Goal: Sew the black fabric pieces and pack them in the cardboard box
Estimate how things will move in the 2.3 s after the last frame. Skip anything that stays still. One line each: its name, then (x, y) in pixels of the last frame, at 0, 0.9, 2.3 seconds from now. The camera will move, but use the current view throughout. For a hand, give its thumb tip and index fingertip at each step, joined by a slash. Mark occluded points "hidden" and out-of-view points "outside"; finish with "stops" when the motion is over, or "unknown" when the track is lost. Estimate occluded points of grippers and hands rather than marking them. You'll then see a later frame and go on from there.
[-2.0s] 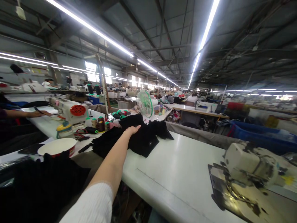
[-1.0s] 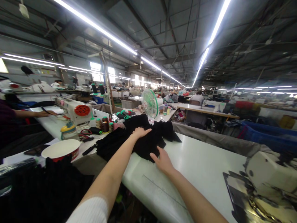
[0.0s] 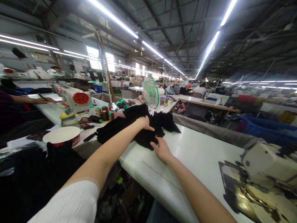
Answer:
stack of black fabric pieces: (166, 121) (166, 120) (190, 145)
left hand: (155, 129)/(148, 117) (163, 112)/(158, 112) (187, 139)/(186, 134)
right hand: (152, 142)/(155, 138) (168, 129)/(172, 120) (197, 143)/(198, 145)

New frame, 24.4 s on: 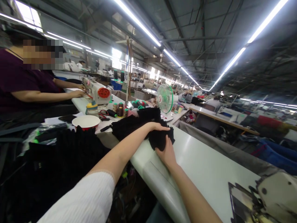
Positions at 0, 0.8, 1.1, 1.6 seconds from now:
stack of black fabric pieces: (161, 137) (190, 166) (197, 172) (199, 177)
left hand: (170, 131)/(162, 129) (205, 161)/(197, 156) (203, 158)/(201, 163) (220, 178)/(212, 169)
right hand: (158, 149)/(167, 135) (208, 164)/(202, 163) (208, 166)/(207, 165) (212, 171)/(209, 171)

